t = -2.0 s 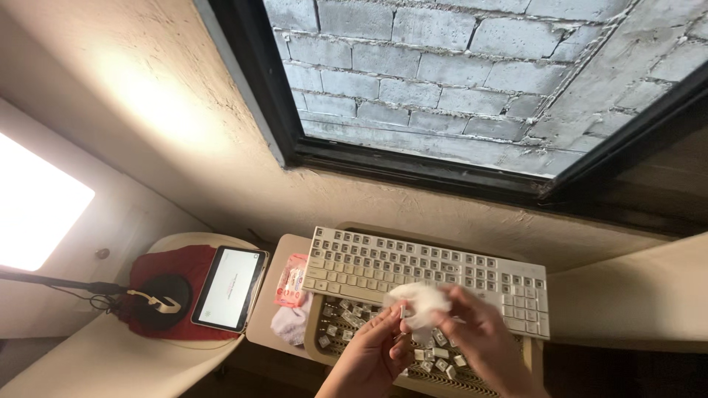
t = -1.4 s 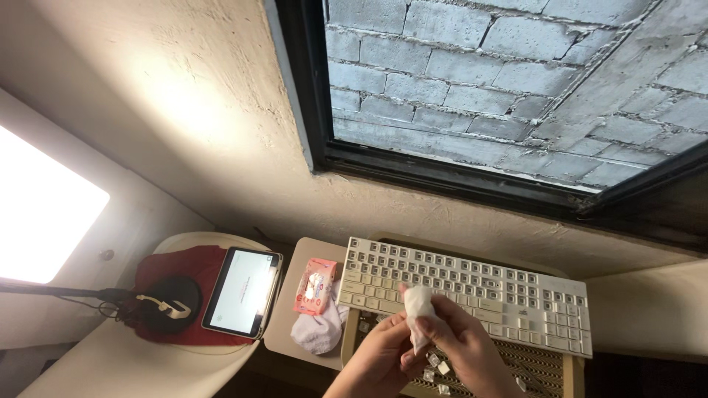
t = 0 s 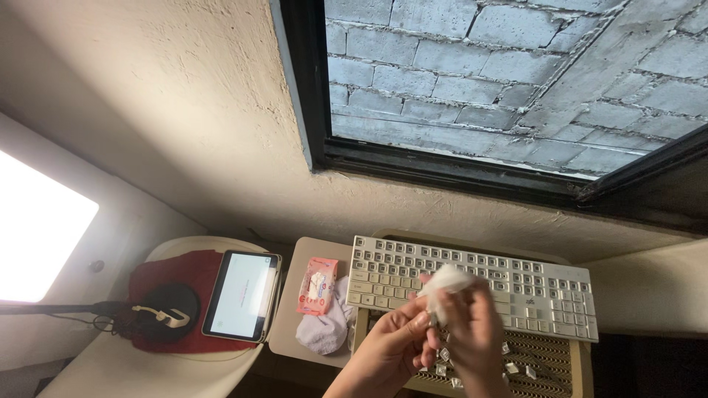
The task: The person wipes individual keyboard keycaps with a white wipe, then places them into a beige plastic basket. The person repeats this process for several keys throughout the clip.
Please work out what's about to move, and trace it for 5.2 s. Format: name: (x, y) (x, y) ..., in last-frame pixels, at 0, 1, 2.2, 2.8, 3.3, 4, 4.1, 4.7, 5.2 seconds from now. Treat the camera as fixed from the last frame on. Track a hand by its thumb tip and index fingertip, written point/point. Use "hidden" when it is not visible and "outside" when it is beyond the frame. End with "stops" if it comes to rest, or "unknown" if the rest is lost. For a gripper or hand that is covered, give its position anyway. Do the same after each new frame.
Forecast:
white wipe: (445, 287) (471, 320) (469, 338) (457, 342) (455, 349) (472, 351) (465, 351) (466, 356) (459, 364)
left hand: (419, 316)/(437, 306) (464, 334)/(455, 321) (463, 344)/(461, 322) (445, 346)/(434, 329) (442, 360)/(440, 342) (464, 357)/(459, 333) (457, 356)/(454, 333) (456, 357)/(456, 329) (462, 361)/(442, 334)
right hand: (444, 293)/(443, 275) (476, 317)/(464, 321) (490, 328)/(467, 324) (469, 332)/(453, 328) (457, 343)/(449, 334) (476, 336)/(464, 329) (471, 339)/(461, 333) (478, 341)/(461, 335) (480, 341)/(455, 345)

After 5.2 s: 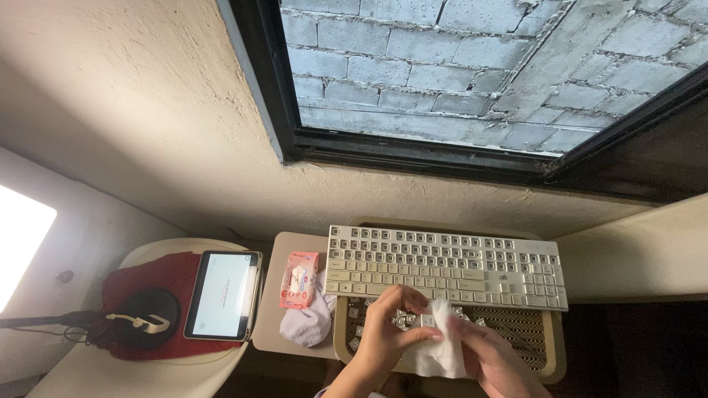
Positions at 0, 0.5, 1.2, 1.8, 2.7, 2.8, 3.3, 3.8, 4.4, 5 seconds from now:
white wipe: (441, 342) (446, 349) (475, 354) (506, 373) (483, 355) (463, 353) (457, 339) (502, 333) (508, 334) hidden
small white keycap: (427, 321) hidden hidden (484, 337) hidden hidden hidden hidden hidden (546, 273)
left hand: (441, 337)/(421, 313) (444, 352)/(429, 327) (467, 365)/(466, 342) (483, 344)/(484, 327) (484, 361)/(477, 331) (466, 357)/(462, 337) (457, 340)/(462, 320) (499, 329)/(505, 319) (503, 329)/(508, 322) (536, 288)/(519, 293)
right hand: (459, 317)/(437, 324) (455, 332)/(440, 332) (473, 342)/(466, 336) (512, 359)/(501, 356) (508, 372)/(480, 353) (505, 354)/(490, 345) (499, 349)/(502, 341) (500, 351)/(508, 343) (510, 352)/(510, 347) (548, 274)/(546, 277)

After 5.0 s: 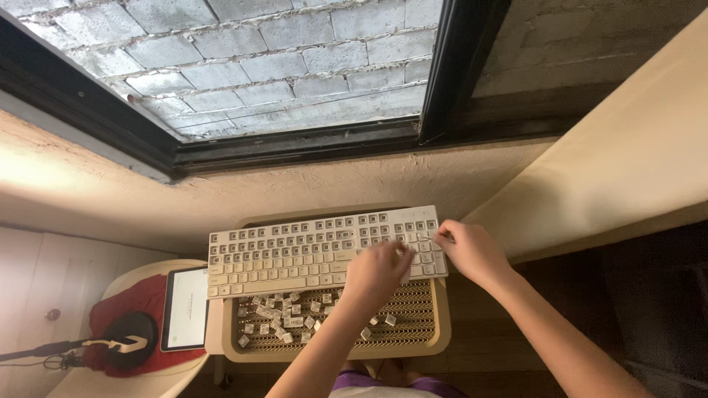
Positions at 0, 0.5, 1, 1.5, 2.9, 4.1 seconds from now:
left hand: (412, 254)/(403, 261) (407, 245)/(403, 232) (405, 244)/(397, 236) (406, 246)/(405, 237) (403, 245)/(399, 229) (408, 238)/(405, 230)
right hand: (436, 237)/(441, 239) (427, 234)/(437, 236) (411, 233)/(415, 229) (428, 240)/(432, 240) (417, 231)/(420, 232) (425, 232)/(427, 233)

